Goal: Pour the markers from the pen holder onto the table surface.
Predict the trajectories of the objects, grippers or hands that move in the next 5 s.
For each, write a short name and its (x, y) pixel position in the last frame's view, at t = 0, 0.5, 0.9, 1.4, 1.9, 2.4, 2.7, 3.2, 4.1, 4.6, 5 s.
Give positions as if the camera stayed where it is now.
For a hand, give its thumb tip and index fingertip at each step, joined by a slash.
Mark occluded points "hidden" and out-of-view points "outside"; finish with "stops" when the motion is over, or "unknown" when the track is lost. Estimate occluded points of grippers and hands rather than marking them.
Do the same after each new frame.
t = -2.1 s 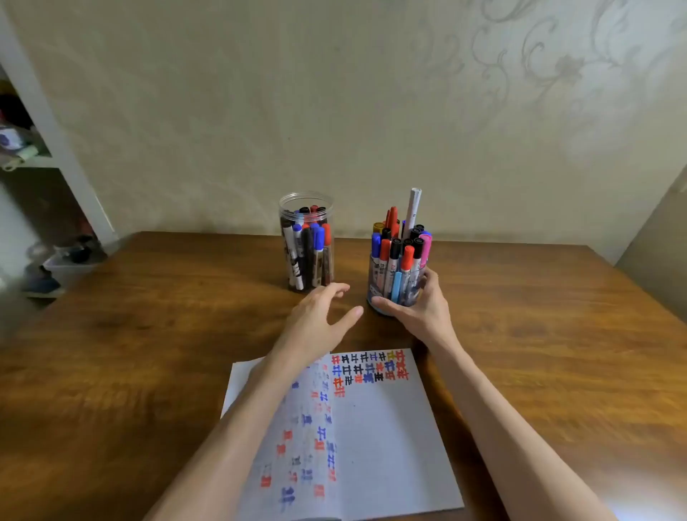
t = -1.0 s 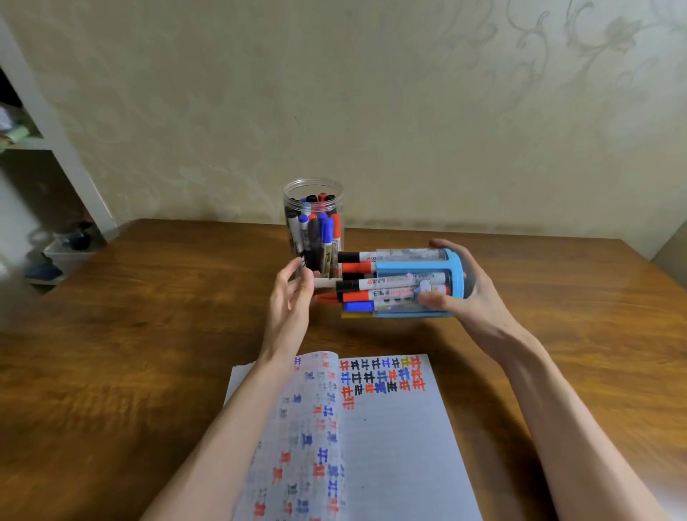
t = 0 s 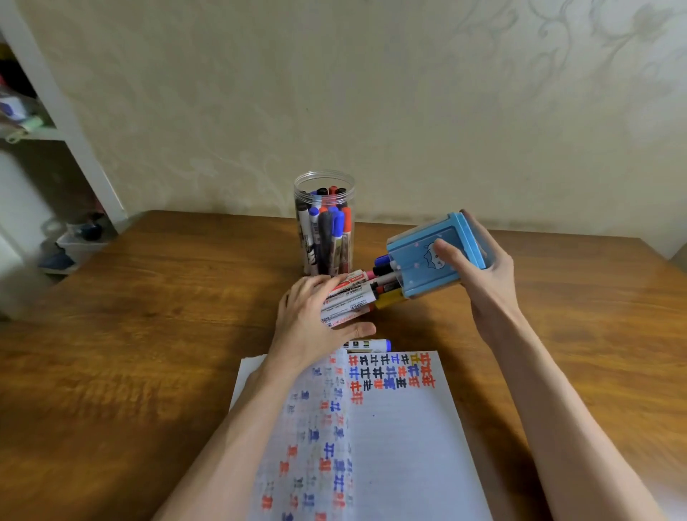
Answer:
blue pen holder: (434, 256) (470, 250) (432, 263) (459, 260) (429, 264) (422, 265) (423, 266) (452, 266) (452, 267) (443, 268) (432, 270)
bunch of assorted markers: (352, 295) (360, 304) (355, 306) (352, 310) (361, 310) (363, 313) (361, 311) (348, 311) (349, 312) (350, 313) (356, 314)
yellow marker: (391, 297) (421, 287) (388, 301) (410, 292) (379, 298) (369, 294) (370, 297) (400, 295) (400, 296) (392, 299) (382, 303)
left hand: (373, 319)/(343, 271) (355, 304)/(350, 282) (329, 295)/(336, 281) (318, 295)/(319, 283) (372, 307)/(362, 282) (354, 300)/(352, 282) (353, 306)/(351, 277) (314, 293)/(318, 282) (330, 304)/(323, 290) (334, 298)/(330, 285) (346, 303)/(346, 285)
right hand: (442, 240)/(463, 206) (482, 230)/(491, 215) (444, 247)/(442, 240) (470, 246)/(468, 243) (440, 251)/(440, 242) (431, 251)/(438, 243) (431, 254)/(443, 244) (462, 251)/(464, 248) (464, 250)/(461, 250) (456, 252)/(455, 251) (445, 254)/(443, 254)

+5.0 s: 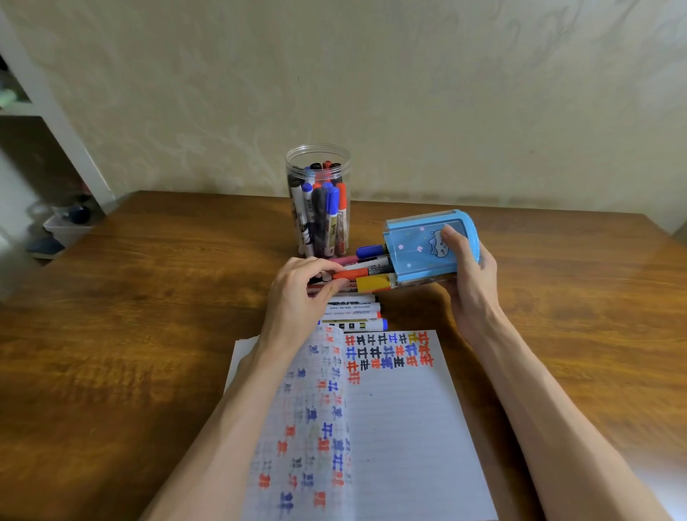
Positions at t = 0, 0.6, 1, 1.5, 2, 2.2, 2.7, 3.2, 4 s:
blue pen holder: (432, 247) (425, 249) (418, 250) (432, 245) (455, 239) (438, 231) (398, 189) (430, 198) (406, 211)
yellow marker: (379, 283) (374, 286) (368, 289) (372, 284) (389, 282) (383, 280) (369, 272) (338, 264) (358, 278)
left hand: (342, 282)/(342, 264) (343, 279)/(352, 260) (354, 273)/(362, 263) (340, 274)/(343, 267) (341, 285)/(338, 272) (347, 275)/(342, 257) (363, 289)/(343, 238) (338, 275)/(336, 259) (361, 277)/(332, 242)
right hand: (444, 230)/(443, 230) (439, 235)/(437, 232) (427, 237)/(430, 225) (444, 232)/(452, 218) (463, 223)/(476, 209) (445, 214)/(469, 179) (395, 169)/(421, 124) (439, 171)/(443, 167) (421, 184)/(412, 194)

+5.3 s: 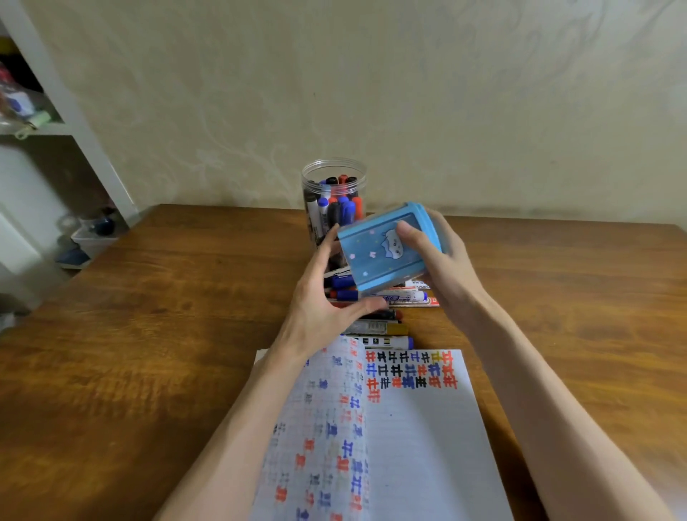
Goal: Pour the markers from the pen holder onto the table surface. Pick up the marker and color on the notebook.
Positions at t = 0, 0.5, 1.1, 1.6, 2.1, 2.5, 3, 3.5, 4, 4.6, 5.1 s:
blue pen holder: (389, 248) (393, 254) (488, 251) (496, 258) (447, 258) stops
bunch of assorted markers: (378, 308) (363, 311) stops
yellow marker: (378, 328) (378, 328) (378, 328) (378, 328) (378, 328) (378, 328) (371, 335) (393, 320) (403, 340) (426, 339) (429, 338)
yellow marker cap: hidden hidden hidden hidden hidden hidden (333, 325) (351, 325) (357, 329) (377, 340) (382, 339)
left hand: (383, 301)/(340, 229) (360, 280)/(317, 220) (359, 286)/(349, 259) (356, 286)/(341, 267) (357, 287)/(339, 268) (346, 283)/(334, 258) (355, 322)/(344, 290) (362, 335)/(362, 305) (369, 339)/(366, 316) (388, 344)/(398, 328) (396, 353)/(396, 334)
right hand: (399, 226)/(403, 211) (401, 303)/(411, 242) (469, 280)/(507, 241) (471, 285)/(508, 250) (429, 286)/(467, 236) (480, 253)/(504, 243) (388, 344)/(393, 322) (424, 297)/(414, 308) (413, 335)/(417, 330) (411, 321)/(410, 352) (417, 319)/(409, 337)

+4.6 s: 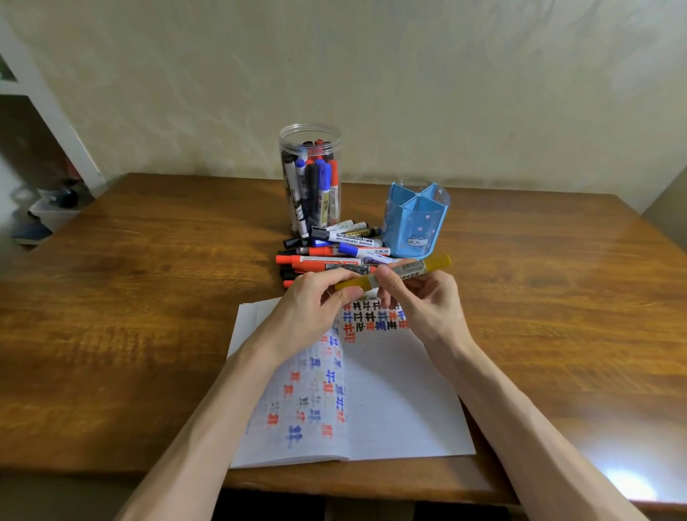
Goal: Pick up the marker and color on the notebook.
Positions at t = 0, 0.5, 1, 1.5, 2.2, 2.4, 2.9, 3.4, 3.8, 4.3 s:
yellow marker: (394, 273) (398, 272) (395, 272) (408, 273) (408, 306) stops
yellow marker cap: (352, 285) (357, 284) (355, 289) (322, 299) (329, 294) (330, 297) stops
left hand: (362, 287)/(371, 276) (369, 294)/(369, 281) (367, 288)/(369, 293) (339, 303)/(340, 300) (346, 299)/(343, 285) (347, 302)/(345, 287) (346, 305)/(342, 292) stops
right hand: (382, 265)/(381, 292) (388, 264)/(381, 282) (390, 267)/(383, 271) (395, 268)/(389, 280) (380, 310)/(386, 312) (377, 310)/(388, 317) (377, 313)/(388, 320) (377, 313)/(388, 317) (384, 308)/(391, 314) (381, 316)/(389, 323)

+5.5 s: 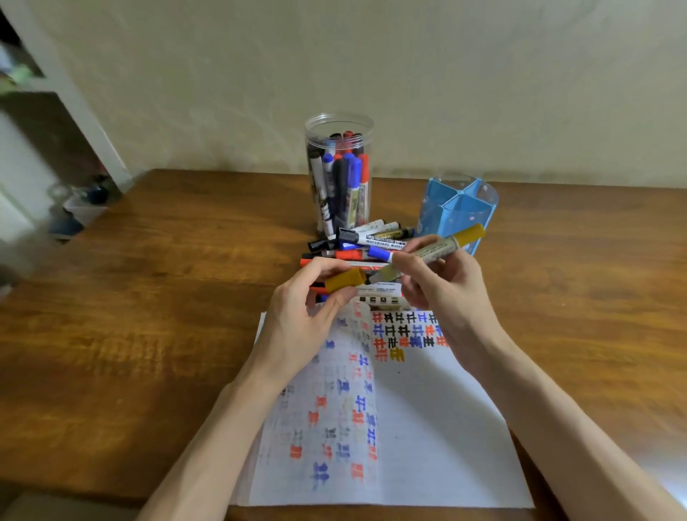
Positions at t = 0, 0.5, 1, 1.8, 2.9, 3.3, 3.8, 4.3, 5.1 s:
yellow marker: (428, 254) (410, 275) (395, 293) (392, 290) (456, 210) (452, 205) stops
white marker with blue ends: (386, 256) (386, 256) (386, 256) (386, 256) (386, 256) (416, 268) (397, 252) (419, 269) (432, 266)
yellow marker cap: (345, 280) (350, 281) (355, 291) (357, 283) (459, 181) stops
blue marker cap: (379, 254) (379, 254) (379, 254) (379, 254) hidden hidden (357, 249) (373, 287) hidden
left hand: (354, 290)/(355, 265) (359, 292)/(362, 268) (364, 298)/(367, 272) (369, 288)/(373, 270) (467, 197)/(464, 165) (404, 212)/(410, 186) (366, 260)/(361, 231) (397, 293)/(392, 272) (399, 289)/(405, 308)
right hand: (395, 256)/(403, 262) (397, 272)/(391, 271) (406, 306)/(396, 284) (394, 294)/(390, 282) (468, 246)/(507, 207) (443, 273)/(455, 264) (440, 253)/(439, 254) (410, 268)/(401, 281) (413, 274)/(409, 287)

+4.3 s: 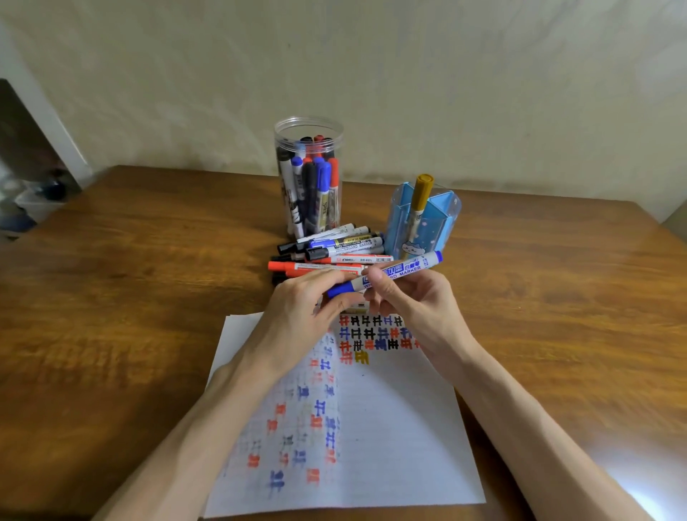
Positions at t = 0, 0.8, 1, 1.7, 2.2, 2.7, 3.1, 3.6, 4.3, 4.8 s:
white marker with blue ends: (386, 273) (399, 270) (400, 267) (394, 270) (399, 269) (394, 278) (397, 277) (451, 251) (438, 293) (434, 311)
blue marker cap: (339, 290) hidden hidden (347, 288) (347, 291) (347, 294) (350, 296) (347, 298) (343, 300) (342, 307)
left hand: (361, 296)/(359, 276) (363, 293)/(369, 312) (363, 290)/(375, 288) (359, 288)/(356, 308) (363, 290)/(378, 306) (359, 301)/(348, 299) (366, 298)/(350, 318) (316, 277)/(313, 309) (347, 298)/(357, 297) (347, 307)/(356, 298)
right hand: (375, 272)/(366, 284) (377, 278)/(373, 290) (380, 268)/(373, 286) (379, 266)/(369, 279) (379, 273)/(372, 281) (369, 266)/(378, 308) (372, 271)/(371, 301) (430, 239)/(420, 263) (393, 305)/(396, 312) (390, 322)/(396, 332)

